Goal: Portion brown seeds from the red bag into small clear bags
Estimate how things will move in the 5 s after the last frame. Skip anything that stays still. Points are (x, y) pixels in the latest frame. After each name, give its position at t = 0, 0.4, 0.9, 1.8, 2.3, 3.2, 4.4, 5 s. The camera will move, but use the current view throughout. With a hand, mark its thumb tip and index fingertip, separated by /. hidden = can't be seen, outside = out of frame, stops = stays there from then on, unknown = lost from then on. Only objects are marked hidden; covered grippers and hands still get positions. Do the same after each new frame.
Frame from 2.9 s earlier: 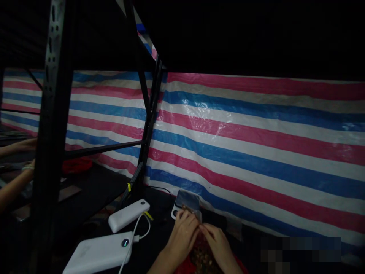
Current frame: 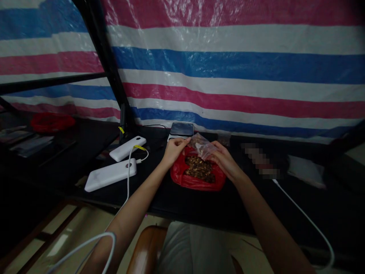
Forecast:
small clear zip bag: (202, 146) (199, 149) (200, 153) (201, 156) (200, 152) (202, 153) (200, 147) (204, 147)
left hand: (190, 139)/(189, 149) (192, 142)/(189, 144) (195, 146)/(194, 147) (196, 149)/(194, 150) (196, 151)/(193, 151) (197, 156)/(195, 149) (195, 152)/(193, 154) (196, 152)/(194, 154)
right hand: (207, 148)/(208, 148) (205, 163)/(203, 145) (208, 150)/(205, 146) (210, 147)/(209, 147) (206, 151)/(203, 150) (207, 155)/(203, 153) (207, 156)/(205, 155) (209, 153)/(208, 154)

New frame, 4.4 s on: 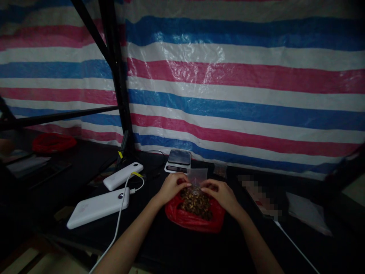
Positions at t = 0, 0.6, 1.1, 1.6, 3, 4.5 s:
small clear zip bag: (197, 179) (201, 179) (199, 182) (197, 195) (199, 199) (320, 192)
left hand: (192, 184)/(190, 186) (194, 184)/(191, 187) (193, 184)/(193, 186) (188, 180)/(190, 184) (194, 188)/(198, 190) (172, 165)/(170, 176)
right hand: (204, 189)/(202, 187) (206, 186)/(205, 186) (207, 184)/(207, 185) (208, 183)/(205, 185) (203, 189)/(200, 190) (331, 198)/(335, 219)

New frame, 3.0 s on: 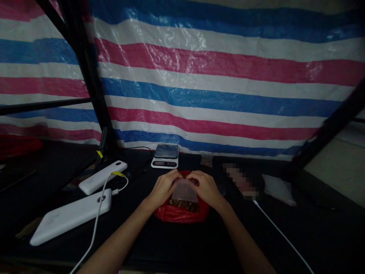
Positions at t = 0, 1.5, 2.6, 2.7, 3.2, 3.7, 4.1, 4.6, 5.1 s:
small clear zip bag: (185, 191) (288, 171) hidden hidden hidden hidden hidden hidden hidden
small clear zip bag: (206, 160) (206, 160) (205, 159) (204, 158) (175, 159) (177, 163) (166, 168) stops
left hand: (180, 180)/(184, 182) (157, 160)/(156, 171) (160, 162)/(159, 172) (162, 162)/(161, 174) (171, 169)/(172, 166) (172, 166)/(171, 172) (174, 172)/(174, 177) (174, 171)/(177, 173) (174, 173)/(177, 178)
right hand: (188, 181)/(186, 182) (296, 175)/(298, 192) (206, 167)/(204, 158) (204, 164)/(203, 158) (184, 155)/(180, 151) (190, 156)/(189, 150) (172, 171)/(170, 170) (177, 168)/(174, 168) (178, 168)/(176, 168)

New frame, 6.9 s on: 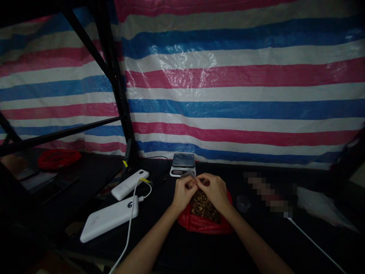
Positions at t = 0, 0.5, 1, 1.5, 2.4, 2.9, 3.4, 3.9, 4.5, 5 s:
small clear zip bag: (190, 180) (189, 178) (191, 179) (194, 181) (199, 176) (203, 189) (204, 186) (203, 186) (205, 184) (205, 183)
left hand: (197, 183)/(195, 189) (193, 180)/(195, 184) (195, 186)/(194, 191) (197, 188)/(197, 192) (193, 175)/(195, 172) (199, 180)/(204, 179) (197, 179)/(200, 184) (194, 177)/(198, 179) (201, 183)/(202, 184) (199, 181)/(200, 183)
right hand: (198, 180)/(196, 181) (197, 181)/(194, 182) (201, 176)/(200, 178) (200, 176)/(197, 176) (207, 190)/(205, 173) (208, 184)/(204, 176) (212, 176)/(206, 175) (211, 176)/(204, 175) (210, 183)/(205, 176) (212, 182)/(208, 183)

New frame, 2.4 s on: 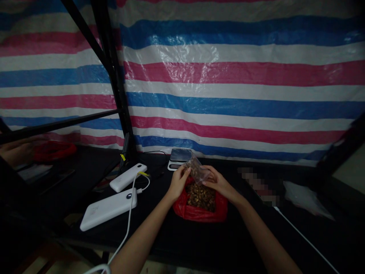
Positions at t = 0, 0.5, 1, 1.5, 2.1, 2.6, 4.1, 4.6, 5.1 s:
small clear zip bag: (197, 170) (200, 182) (201, 180) (200, 180) (201, 177) (202, 177) (200, 176) (200, 171) (201, 170)
left hand: (191, 169)/(193, 166) (197, 174)/(201, 173) (194, 173)/(197, 178) (192, 171)/(195, 173) (198, 177)/(199, 178) (196, 175)/(198, 177) (196, 175)/(195, 177) (197, 176)/(197, 178) (197, 177)/(197, 180)
right hand: (204, 183)/(202, 168) (205, 178)/(201, 170) (209, 170)/(203, 169) (208, 170)/(202, 169) (206, 177)/(202, 171) (208, 176)/(205, 177) (206, 175)/(204, 171) (208, 174)/(205, 174) (207, 176)/(205, 177)

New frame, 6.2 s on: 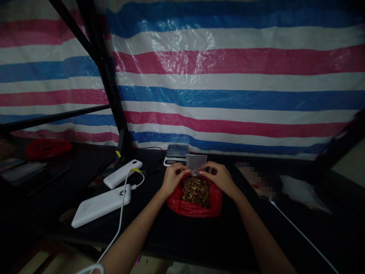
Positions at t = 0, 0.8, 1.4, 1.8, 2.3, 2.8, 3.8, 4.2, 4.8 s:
small clear zip bag: (196, 164) (194, 169) (195, 165) (196, 174) (197, 182) (222, 172) (303, 192) (315, 192) (315, 192)
left hand: (190, 170)/(190, 171) (186, 169)/(186, 171) (190, 171)/(188, 172) (188, 172)/(189, 173) (191, 178)/(192, 177) (181, 167)/(181, 170) (212, 188)/(205, 183) (177, 190)/(175, 182) (172, 190)/(172, 189)
right hand: (200, 172)/(200, 171) (201, 171)/(200, 172) (200, 171)/(199, 172) (198, 173)/(199, 176) (201, 176)/(195, 175) (217, 167)/(213, 171) (297, 191)/(296, 189) (324, 187)/(340, 190) (185, 191)/(181, 187)

